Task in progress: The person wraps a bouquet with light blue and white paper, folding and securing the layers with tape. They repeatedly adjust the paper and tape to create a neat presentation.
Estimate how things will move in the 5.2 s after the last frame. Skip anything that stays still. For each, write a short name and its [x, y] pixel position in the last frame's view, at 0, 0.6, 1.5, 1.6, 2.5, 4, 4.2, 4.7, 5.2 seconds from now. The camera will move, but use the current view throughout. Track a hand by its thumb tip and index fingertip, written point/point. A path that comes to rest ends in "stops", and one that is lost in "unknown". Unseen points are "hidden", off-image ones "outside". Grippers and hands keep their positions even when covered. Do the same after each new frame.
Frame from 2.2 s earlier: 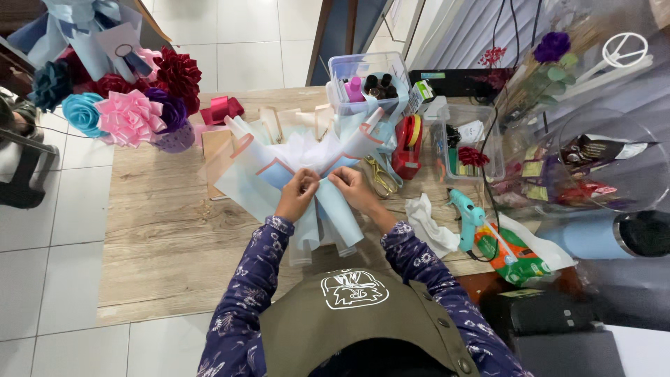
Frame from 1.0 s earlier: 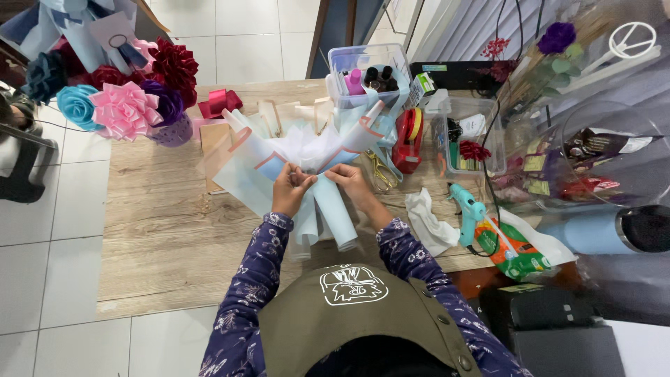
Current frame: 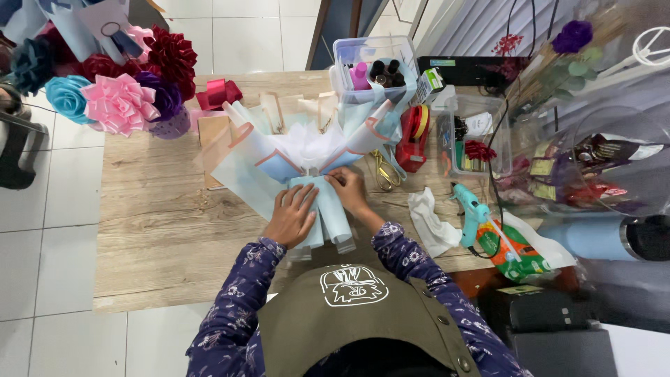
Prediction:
left hand: [314, 212]/[318, 189] [316, 213]/[318, 190] [319, 219]/[318, 190] [319, 218]/[318, 189] [300, 192]/[291, 187] [290, 184]/[289, 185] stops
right hand: [326, 177]/[329, 175] [331, 190]/[325, 178] [324, 214]/[325, 176] [324, 214]/[326, 176] [319, 197]/[322, 181] [315, 201]/[314, 182] stops

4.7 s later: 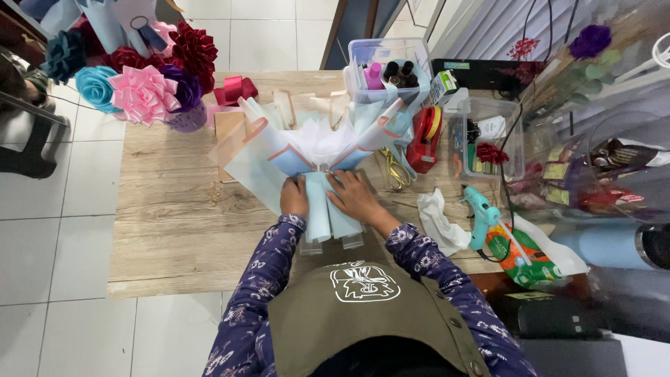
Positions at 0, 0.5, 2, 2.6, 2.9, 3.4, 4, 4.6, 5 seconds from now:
left hand: [301, 174]/[299, 182] [302, 175]/[298, 182] [333, 201]/[326, 179] [334, 217]/[325, 181] [327, 182]/[321, 173] [330, 170]/[323, 162] [333, 173]/[332, 170] [323, 172]/[319, 173] [321, 170]/[313, 171]
right hand: [327, 193]/[325, 175] [327, 193]/[325, 175] [331, 191]/[328, 171] [331, 194]/[330, 170] [332, 194]/[332, 169] [344, 170]/[345, 167] [340, 170]/[340, 167] [334, 168]/[336, 166] [335, 171]/[341, 167]

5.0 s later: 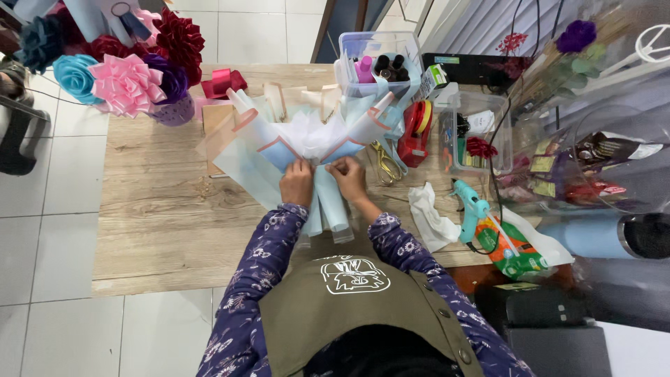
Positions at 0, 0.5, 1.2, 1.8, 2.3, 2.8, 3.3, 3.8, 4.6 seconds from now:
left hand: [313, 166]/[305, 168] [313, 165]/[307, 169] [320, 171]/[322, 166] [331, 197]/[321, 173] [332, 196]/[320, 170] [333, 192]/[332, 168] [332, 184]/[331, 170] [330, 186]/[339, 165] [331, 187]/[336, 165]
right hand: [327, 167]/[333, 164] [330, 167]/[331, 166] [329, 168]/[329, 167] [333, 171]/[329, 162] [331, 174]/[327, 164] [335, 176]/[330, 166] [421, 148]/[415, 152] [417, 146]/[416, 148] [419, 160]/[419, 161]

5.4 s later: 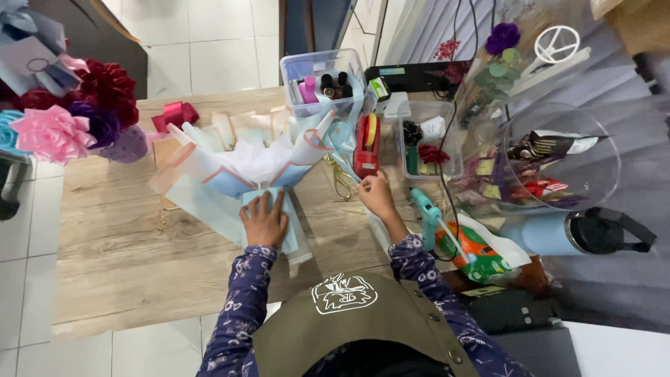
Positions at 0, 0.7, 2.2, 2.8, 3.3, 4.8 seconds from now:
piece of clear tape: [362, 181] [285, 193] [286, 187] [285, 191] [286, 192] hidden
right hand: [358, 186]/[361, 186] [285, 191]/[284, 192] [284, 188]/[286, 186] [286, 191]/[288, 188] [285, 192]/[288, 191] [371, 159]/[373, 162]

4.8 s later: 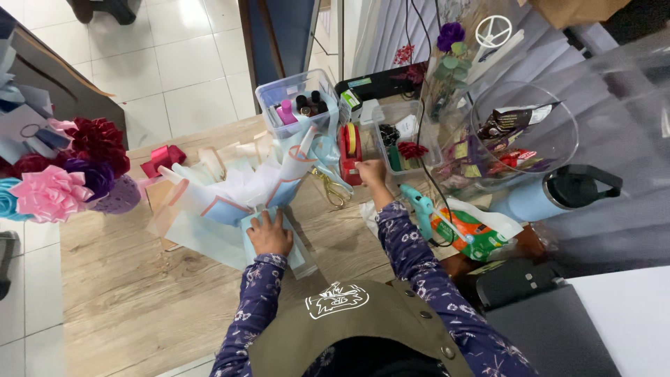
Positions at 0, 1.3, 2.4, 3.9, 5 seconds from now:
piece of clear tape: [355, 168] [362, 187] [254, 213] [255, 211] [262, 214]
left hand: [288, 232]/[279, 212] [282, 232]/[270, 219] [281, 238]/[264, 222] [282, 239]/[268, 221] [283, 238]/[255, 214]
right hand: [355, 164]/[358, 166] [365, 183]/[364, 188] [262, 213]/[259, 214] [259, 203]/[256, 199] [280, 227]/[269, 220]

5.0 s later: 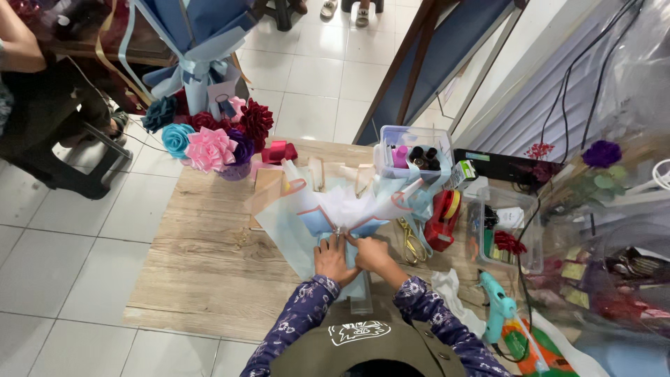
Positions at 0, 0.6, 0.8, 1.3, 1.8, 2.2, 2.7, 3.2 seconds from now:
left hand: [357, 267]/[342, 234] [358, 261]/[342, 231] [359, 259]/[342, 233] [350, 254]/[340, 234] [324, 254]/[321, 236] [329, 256]/[328, 238] stops
right hand: [356, 255]/[347, 243] [358, 251]/[346, 237] [356, 253]/[350, 246] [358, 259]/[343, 233] [370, 246]/[365, 239] [352, 252]/[352, 241] [344, 259]/[349, 236] [340, 262]/[349, 236]

